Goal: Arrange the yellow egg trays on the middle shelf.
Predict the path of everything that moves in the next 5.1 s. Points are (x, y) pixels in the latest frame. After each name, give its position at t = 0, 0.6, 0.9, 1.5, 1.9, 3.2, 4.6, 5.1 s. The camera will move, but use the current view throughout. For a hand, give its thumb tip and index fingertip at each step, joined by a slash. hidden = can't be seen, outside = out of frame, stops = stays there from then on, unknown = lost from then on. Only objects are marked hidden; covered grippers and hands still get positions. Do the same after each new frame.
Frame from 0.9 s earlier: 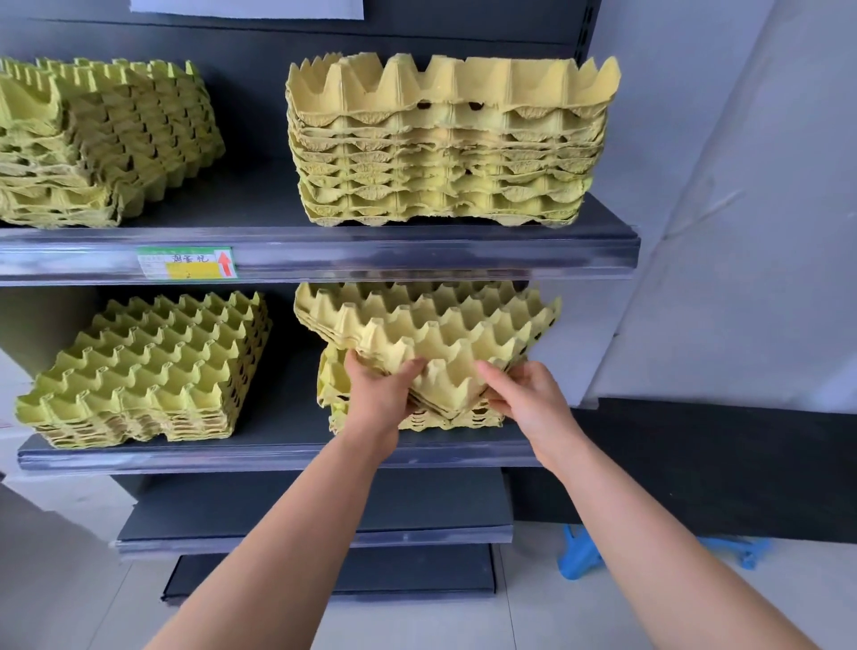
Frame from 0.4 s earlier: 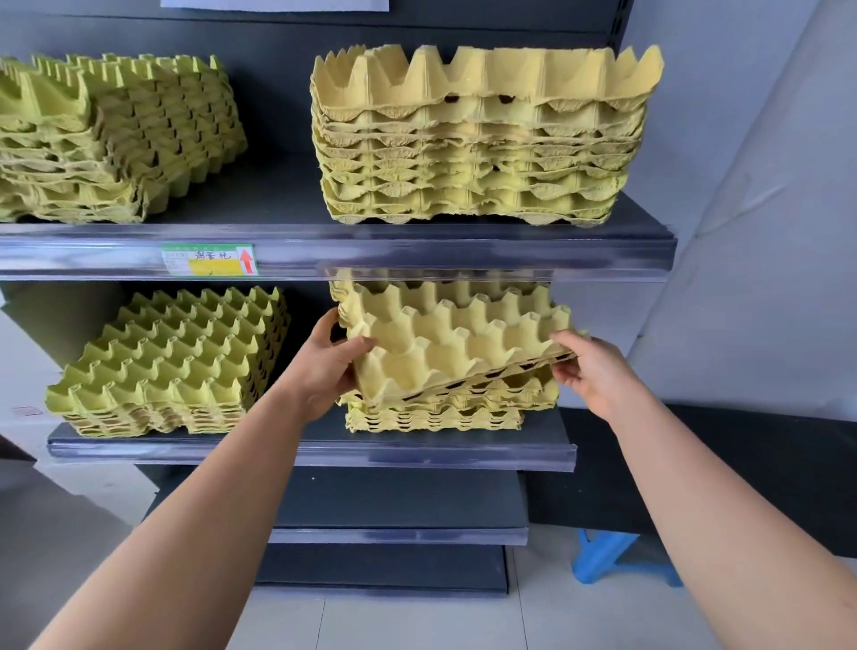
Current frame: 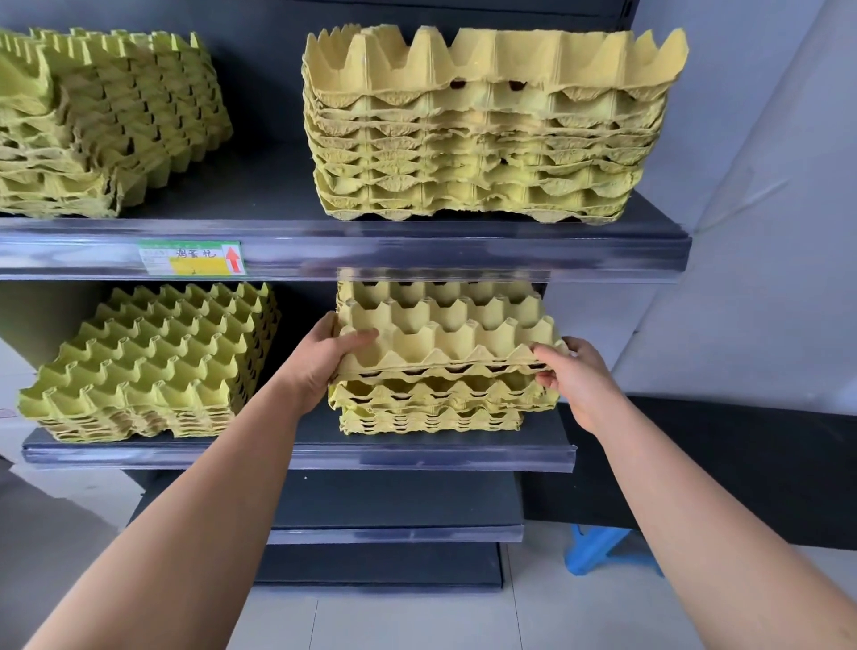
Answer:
stack of yellow egg trays: (445, 330) (432, 340) (442, 328) (461, 327) (461, 331) (430, 353) (459, 342) (453, 339)
left hand: (377, 335)/(349, 320) (357, 334)/(332, 339) (377, 338)/(339, 316) (394, 340)/(357, 324) (391, 345)/(357, 328) (410, 382)/(378, 363) (374, 318)/(373, 316) (365, 330)/(373, 339)
right hand: (527, 343)/(541, 345) (513, 351)/(519, 354) (532, 331)/(529, 339) (545, 329)/(543, 333) (562, 323)/(553, 336) (546, 332)/(573, 338) (553, 352)/(552, 359) (542, 353)/(531, 355)

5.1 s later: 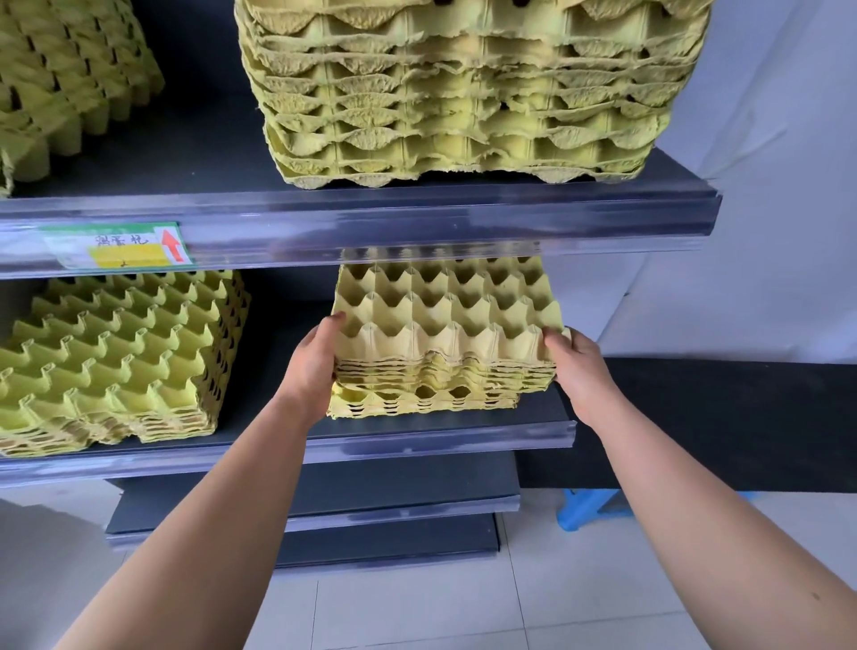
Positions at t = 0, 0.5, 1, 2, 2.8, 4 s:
stack of yellow egg trays: (445, 319) (420, 321) (446, 334) (421, 355) (441, 324) (421, 338)
left hand: (345, 315)/(356, 323) (319, 315)/(338, 327) (327, 321)/(348, 327) (429, 390)/(379, 399) (352, 314)/(349, 320) (360, 368)/(334, 343)
right hand: (541, 328)/(529, 331) (514, 327)/(506, 327) (549, 339)/(547, 340) (524, 353)/(535, 352) (532, 335)/(532, 335) (514, 348)/(530, 354)

